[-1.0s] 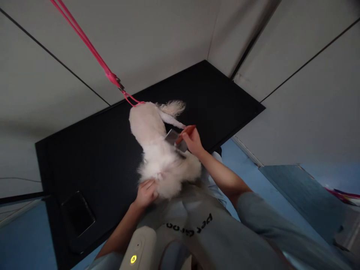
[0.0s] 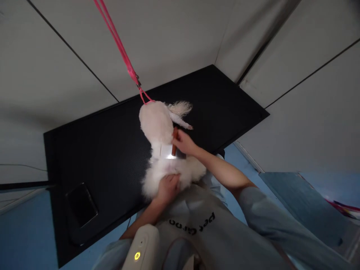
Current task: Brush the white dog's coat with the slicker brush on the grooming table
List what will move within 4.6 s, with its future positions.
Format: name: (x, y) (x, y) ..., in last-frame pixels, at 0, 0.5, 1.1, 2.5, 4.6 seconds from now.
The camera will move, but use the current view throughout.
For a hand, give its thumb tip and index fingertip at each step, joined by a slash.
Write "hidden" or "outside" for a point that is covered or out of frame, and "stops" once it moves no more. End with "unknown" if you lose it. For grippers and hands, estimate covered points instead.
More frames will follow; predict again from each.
slicker brush with wooden handle: (174, 147) (166, 153) (178, 152) (221, 153) (157, 212)
small white dog: (163, 149) (162, 149) (163, 149) (163, 145) (148, 161)
left hand: (176, 181)/(181, 176) (185, 178)/(187, 179) (175, 183)/(179, 180) (175, 172)/(176, 170) (121, 208)/(128, 202)
right hand: (171, 142)/(173, 139) (162, 145)/(165, 143) (179, 141)/(182, 139) (218, 154)/(220, 153) (151, 205)/(153, 210)

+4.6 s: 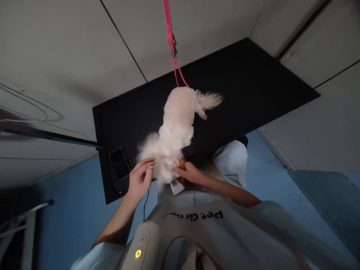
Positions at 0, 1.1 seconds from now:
slicker brush with wooden handle: (180, 178) (177, 149)
left hand: (152, 165)/(157, 163) (156, 163)/(148, 170)
right hand: (175, 171)/(177, 176) (177, 155)/(177, 155)

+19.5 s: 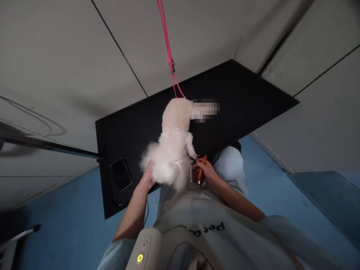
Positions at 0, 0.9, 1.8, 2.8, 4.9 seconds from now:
slicker brush with wooden handle: (200, 173) (196, 167) (201, 171) (180, 131) (171, 127)
small white dog: (173, 140) (178, 129) (178, 121) (179, 116) hidden
left hand: (156, 160)/(163, 161) (180, 151)/(178, 146) (185, 125)/(182, 113) (187, 110)/(186, 106) unknown
right hand: (197, 163)/(197, 162) (188, 153)/(190, 155) (197, 155)/(199, 164) (177, 150)/(178, 146) (176, 141)/(178, 144)

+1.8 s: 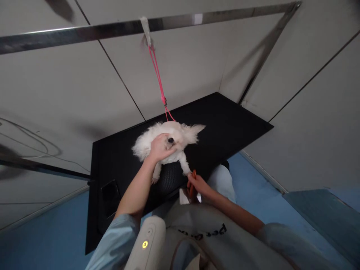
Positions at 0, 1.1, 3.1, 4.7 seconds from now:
slicker brush with wooden handle: (191, 192) (171, 153) (163, 149) (168, 170)
left hand: (175, 148)/(172, 138) (176, 135)/(176, 132) unknown
right hand: (187, 175)/(189, 185) (168, 171)/(169, 167) (167, 162)/(169, 165) (170, 171)/(170, 173)

